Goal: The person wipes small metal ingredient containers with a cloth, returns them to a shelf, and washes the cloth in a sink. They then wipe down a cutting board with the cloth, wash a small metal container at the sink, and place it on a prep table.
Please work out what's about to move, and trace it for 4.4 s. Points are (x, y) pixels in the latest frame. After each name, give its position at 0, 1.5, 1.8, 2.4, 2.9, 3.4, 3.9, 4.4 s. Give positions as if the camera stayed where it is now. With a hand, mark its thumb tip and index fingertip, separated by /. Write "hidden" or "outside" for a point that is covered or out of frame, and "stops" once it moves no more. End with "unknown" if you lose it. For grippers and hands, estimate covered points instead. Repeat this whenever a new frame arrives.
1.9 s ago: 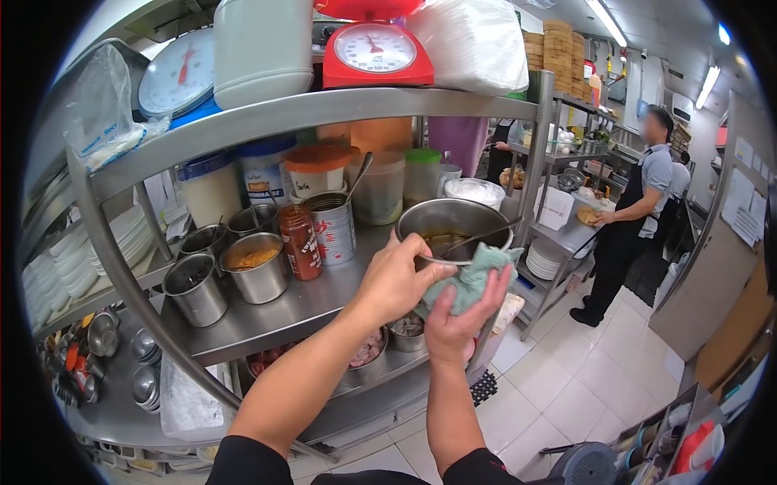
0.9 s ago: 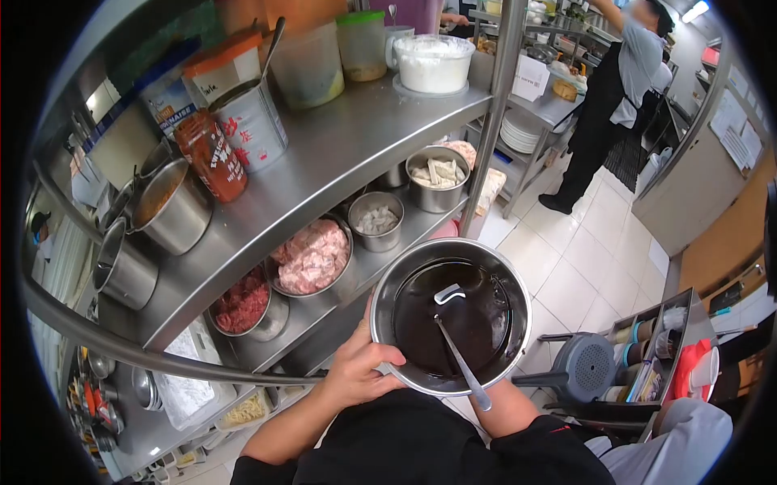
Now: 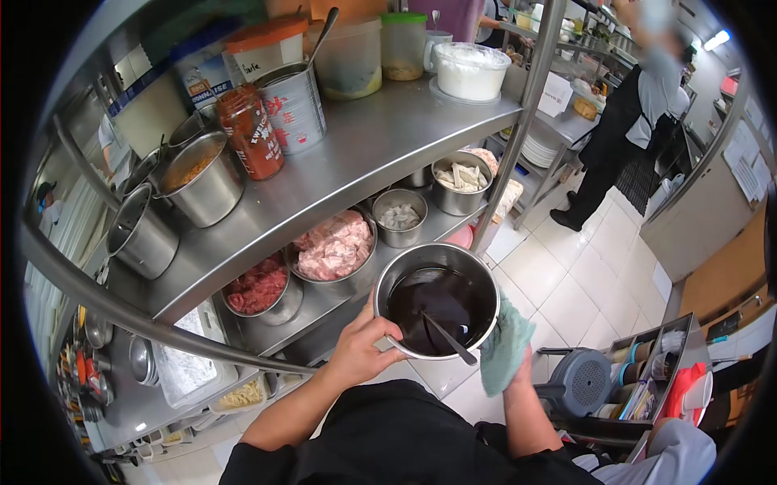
steel pot of dark oil with spoon: (437, 302) (353, 340) (295, 373) (252, 417) (247, 418) (270, 386) (381, 329) (494, 262)
green cloth: (505, 342) (411, 153) (320, 190) (251, 341) (279, 362) (309, 456) (553, 377) (501, 334)
left hand: (408, 355)/(396, 340) (320, 402)/(303, 382) (273, 426)/(257, 411) (245, 460)/(228, 449) (237, 467)/(220, 455) (238, 436)/(219, 424) (305, 378)/(289, 357) (430, 285)/(408, 274)
right hand: (509, 328)/(498, 313) (402, 130)/(409, 102) (306, 187)/(317, 159) (256, 338)/(240, 314) (259, 358)/(250, 352) (301, 405)/(272, 390) (572, 377)/(572, 332) (485, 376)/(476, 371)

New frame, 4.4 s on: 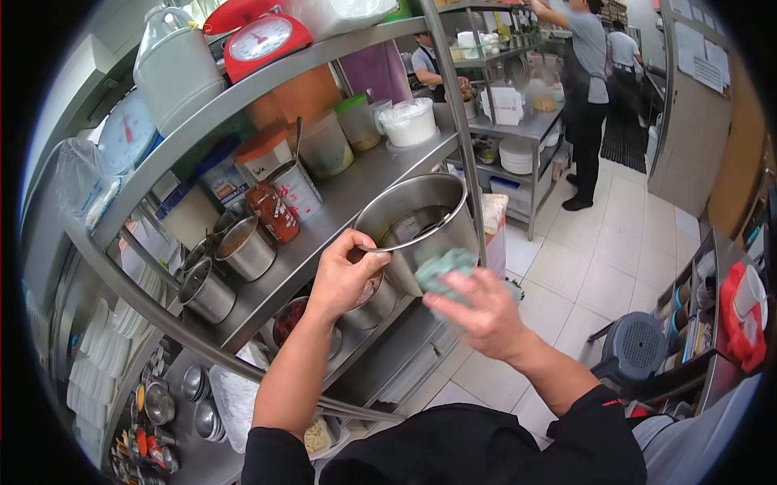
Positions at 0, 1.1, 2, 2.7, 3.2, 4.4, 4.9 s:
steel pot of dark oil with spoon: (419, 230) (351, 156) (318, 178) hidden hidden hidden hidden
green cloth: (447, 276) (493, 343) (338, 460) outside outside hidden hidden
left hand: (385, 255)/(373, 254) (349, 157)/(329, 161) outside outside unknown
right hand: (455, 316)/(433, 303) (487, 345)/(476, 336) (338, 465)/(323, 462) outside outside unknown

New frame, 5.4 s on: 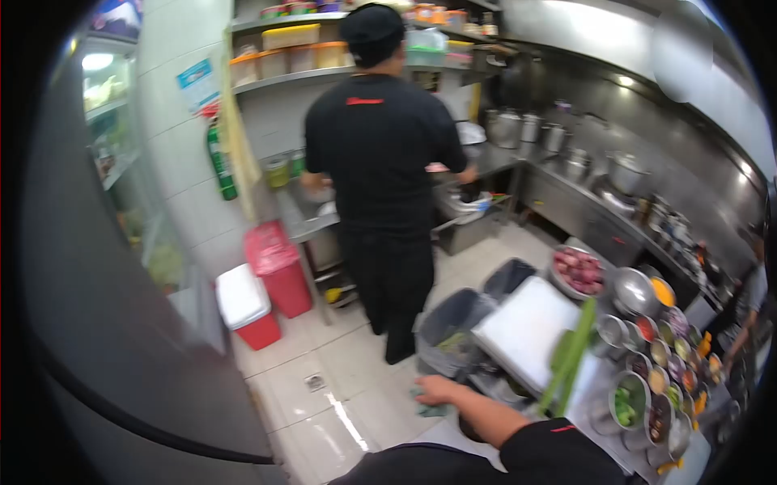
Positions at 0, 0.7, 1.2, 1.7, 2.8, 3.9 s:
green cloth: (429, 399) (339, 239) (315, 200) (327, 199) (319, 162) (315, 170)
left hand: outside (301, 244)/(301, 250) (321, 177)/(319, 173) (323, 178)/(322, 175) (314, 158)/(324, 160) (315, 172)/(320, 173)
right hand: (416, 400)/(414, 383) (331, 237)/(336, 232) (310, 198)/(318, 196) (320, 198)/(329, 198) (318, 154)/(323, 158) (311, 163)/(313, 164)

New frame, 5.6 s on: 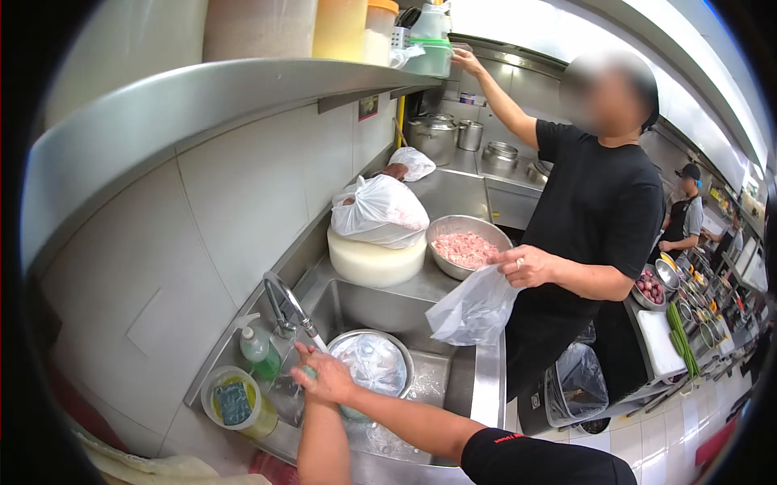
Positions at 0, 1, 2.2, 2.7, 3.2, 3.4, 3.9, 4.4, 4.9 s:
green cloth: (311, 377) (332, 364) (327, 369) (337, 366) (325, 364) (335, 364) (341, 378) (324, 354) (337, 356)
left hand: (299, 346)/(315, 342) (326, 337)/(328, 336) (302, 346)/(324, 345) (310, 354)/(336, 349) (346, 368)/(340, 363) (356, 373)/(332, 362) (305, 357)/(329, 351) (346, 366)/(340, 360) (345, 375)/(322, 352)
right hand: (301, 366)/(309, 360) (328, 385)/(326, 368) (316, 359)/(319, 349) (321, 360)/(322, 358) (310, 358)/(315, 351) (317, 341)/(331, 347) (320, 364)/(324, 364) (308, 351)/(317, 350) (321, 348)/(326, 339)

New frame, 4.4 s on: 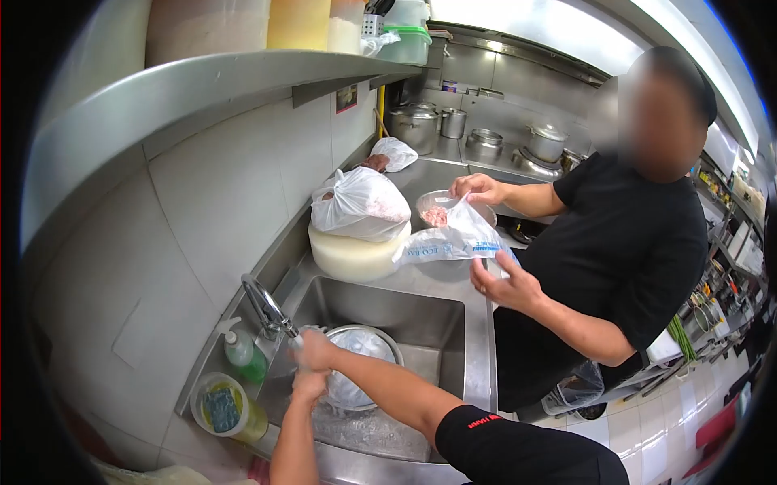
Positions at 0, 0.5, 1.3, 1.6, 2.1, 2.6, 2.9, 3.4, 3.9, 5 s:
green cloth: (308, 355) (322, 356) (318, 366) (349, 389) (376, 386) (403, 380) (367, 386) (324, 373) (331, 365) (333, 372)
left hand: (331, 366)/(326, 360) (330, 375)/(306, 353) (337, 368)/(329, 360) (358, 398)/(346, 390) (360, 373)/(360, 372) (390, 354)/(394, 355) (341, 350)/(350, 355) (331, 390)/(316, 380) (333, 385)/(313, 361) (345, 388)/(323, 376)
right hand: (292, 353)/(301, 351) (305, 348)/(310, 339) (299, 351)/(305, 351) (335, 349)/(343, 367) (372, 374)/(371, 369) (387, 395)/(389, 366) (368, 392)/(365, 379) (320, 355)/(316, 351) (331, 341)/(321, 346) (316, 352)/(323, 360)

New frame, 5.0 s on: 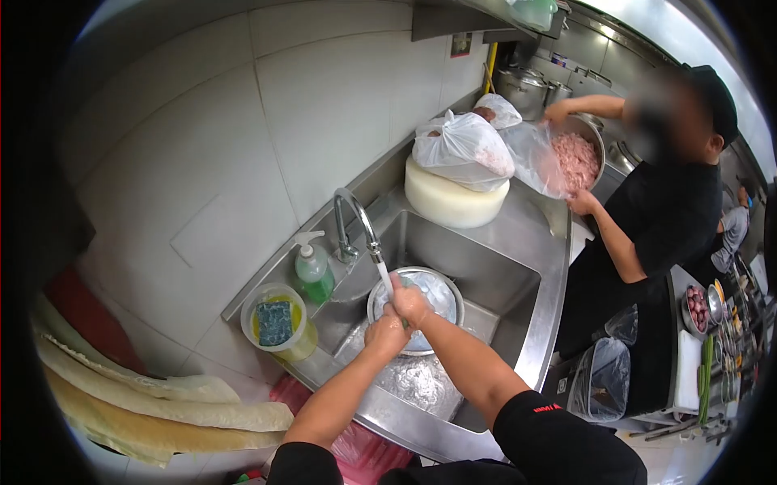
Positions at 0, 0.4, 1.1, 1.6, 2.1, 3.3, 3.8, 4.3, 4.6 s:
green cloth: (401, 309) (430, 322) (442, 349) (482, 371) (532, 364) (680, 468) (710, 356) (699, 354) (689, 392)
left hand: (410, 328)/(390, 311) (430, 325)/(434, 323) (447, 366)/(435, 359) (340, 278)/(342, 275) (352, 259)/(351, 253) (672, 474)/(682, 456) (710, 358)/(709, 345) (694, 360)/(700, 351) (688, 396)/(691, 394)
right hand: (389, 285)/(392, 295) (414, 292)/(416, 306) (433, 318)/(442, 336) (486, 345)/(481, 357) (548, 336)/(536, 346) unknown

